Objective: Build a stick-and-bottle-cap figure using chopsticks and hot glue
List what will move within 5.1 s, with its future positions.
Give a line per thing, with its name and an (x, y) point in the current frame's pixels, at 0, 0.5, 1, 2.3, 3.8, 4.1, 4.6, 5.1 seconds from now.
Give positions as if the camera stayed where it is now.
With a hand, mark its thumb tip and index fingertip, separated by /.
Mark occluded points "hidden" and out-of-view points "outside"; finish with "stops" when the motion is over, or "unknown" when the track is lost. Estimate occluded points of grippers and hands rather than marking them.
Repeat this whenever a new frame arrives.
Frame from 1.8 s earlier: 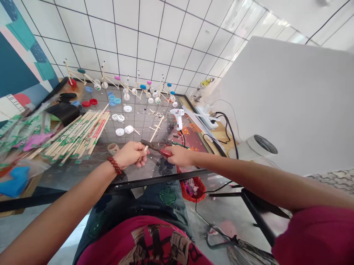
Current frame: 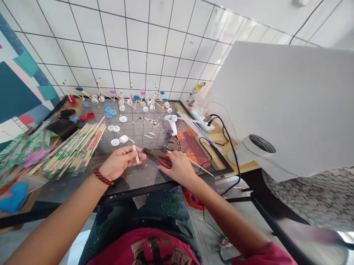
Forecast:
red-handled pliers: (158, 158) (149, 156) (161, 162) (161, 162) (161, 162) (159, 160) (164, 152) (166, 148)
wooden chopstick: (198, 165) (198, 165) (186, 155) (143, 174) (116, 174) (121, 172) (130, 175) (134, 173)
short wooden stick piece: (136, 154) (139, 156) (119, 155) (102, 161) stops
short wooden stick piece: (137, 155) (141, 157) (120, 156) (114, 162) stops
left hand: (143, 153)/(140, 153) (146, 154)/(144, 153) (125, 156)/(120, 159) (148, 164)/(144, 164) (120, 160)/(122, 162) (129, 162)/(132, 163) (139, 167)/(142, 169) (141, 166)/(144, 171)
right hand: (159, 167)/(166, 160) (141, 167)/(144, 147) (190, 156)/(190, 155) (141, 172)/(142, 173) (162, 177)/(164, 175) (168, 170)/(170, 168) (165, 161)/(173, 168) (172, 161)/(166, 162)

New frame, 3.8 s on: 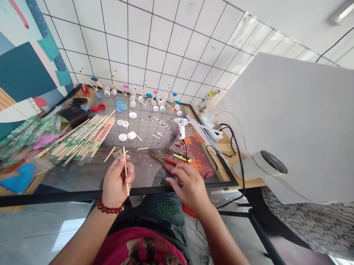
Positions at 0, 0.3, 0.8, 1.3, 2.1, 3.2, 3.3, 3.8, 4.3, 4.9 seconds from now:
red-handled pliers: (165, 162) (166, 162) (175, 155) (178, 151) (167, 171) (159, 171) (158, 173) (160, 175) (161, 176) (163, 177)
wooden chopstick: (126, 171) (132, 170) (140, 174) (145, 172) (142, 164) (142, 166) (143, 167) (144, 169) (146, 170) (149, 171)
left hand: (129, 156)/(130, 159) (139, 160)/(140, 161) (148, 167)/(149, 169) (151, 166)/(150, 171) (146, 164)/(147, 165) (148, 166)/(147, 168) (149, 167)/(147, 170) (151, 169)/(147, 173) (151, 169)/(148, 175) (153, 172)/(149, 177)
right hand: (167, 180)/(169, 178) (172, 173)/(175, 172) (173, 164)/(179, 172) (181, 166)/(173, 165) (172, 188)/(162, 184) (165, 187)/(155, 181) (164, 188)/(154, 181) (162, 194)/(160, 192) (163, 196)/(161, 193) (164, 196)/(167, 196)

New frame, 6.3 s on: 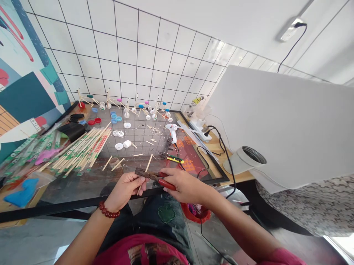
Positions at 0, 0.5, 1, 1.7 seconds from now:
left hand: (150, 177)/(148, 183) (152, 176)/(147, 186) (151, 176)/(147, 186) (145, 168)/(146, 176)
right hand: (166, 189)/(162, 191) (167, 194)/(163, 192) (170, 188)/(162, 189) (164, 184)/(157, 183)

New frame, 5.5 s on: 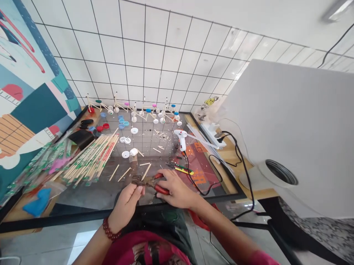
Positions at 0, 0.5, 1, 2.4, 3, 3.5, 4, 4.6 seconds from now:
red-handled pliers: (153, 185) (150, 177) (152, 171) (194, 160) (209, 163) stops
wooden chopstick: (144, 176) (141, 167) (144, 163) (135, 179) (136, 183) hidden hidden (143, 177)
left hand: (143, 184)/(142, 196) (139, 175)/(139, 186) (147, 163)/(142, 177) (138, 175)/(138, 174) (142, 179)/(139, 174) (157, 176)/(156, 176) unknown
right hand: (157, 197)/(157, 193) (156, 192)/(155, 187) (161, 186)/(159, 179) (193, 169)/(196, 168) (217, 164)/(211, 162) (214, 164)/(211, 163) (151, 156)/(153, 156) (154, 149)/(151, 148)

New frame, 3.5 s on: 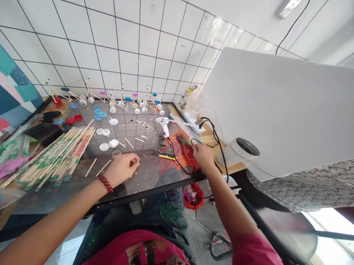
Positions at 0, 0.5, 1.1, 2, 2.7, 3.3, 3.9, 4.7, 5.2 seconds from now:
short wooden stick piece: (129, 143) (129, 143) (125, 139) (128, 142) (127, 143) (127, 165) (123, 162) stops
short wooden stick piece: (91, 167) (91, 167) (91, 167) (91, 167) (91, 167) (91, 167) (95, 159) (89, 155) (99, 151)
short wooden stick piece: (103, 168) (103, 168) (103, 168) (103, 168) (103, 168) (103, 168) (103, 168) (103, 168) (100, 161)
right hand: (195, 148)/(192, 148) (134, 146)/(136, 147) (135, 138)/(132, 138) (133, 132)/(139, 143) (132, 139)/(135, 143) (126, 158)/(125, 157) (129, 152)/(134, 154) (121, 175)/(129, 173) (133, 158)/(137, 158)

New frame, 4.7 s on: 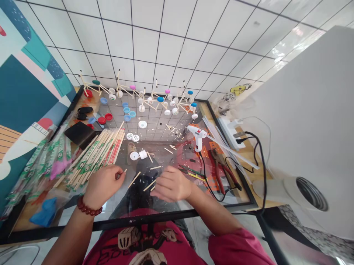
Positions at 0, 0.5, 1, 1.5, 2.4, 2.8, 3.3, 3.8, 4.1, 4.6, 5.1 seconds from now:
wooden chopstick: (149, 185) (149, 185) (149, 185) (152, 184) (158, 183) stops
short wooden stick piece: (153, 188) (153, 188) hidden hidden (162, 186) (165, 181) stops
short wooden stick piece: (124, 172) (135, 171) (133, 166) (133, 166) (133, 166) hidden hidden hidden hidden hidden hidden
white bottle cap with attached stick: (143, 155) (143, 155) (143, 155) (143, 155) (143, 155) (144, 153) (152, 158) (152, 158) (152, 157) (148, 151) (147, 150)
left hand: (124, 171)/(120, 179) (130, 172)/(128, 173) (139, 178)/(137, 182) (150, 185)/(151, 191) (160, 187)/(153, 199) (146, 158)/(145, 147) (153, 159)/(154, 155) (155, 161)/(154, 153) (157, 161)/(152, 154) (154, 154)/(149, 149) (148, 154)/(146, 143)
right hand: (151, 192)/(159, 189) (165, 176)/(167, 175) (156, 183)/(157, 183) (158, 186)/(160, 184) (162, 180)/(159, 182) (163, 163)/(160, 164) (163, 161)/(157, 154) (162, 164)/(157, 157) (163, 160)/(158, 158) (167, 157)/(163, 154) (172, 154)/(169, 155)

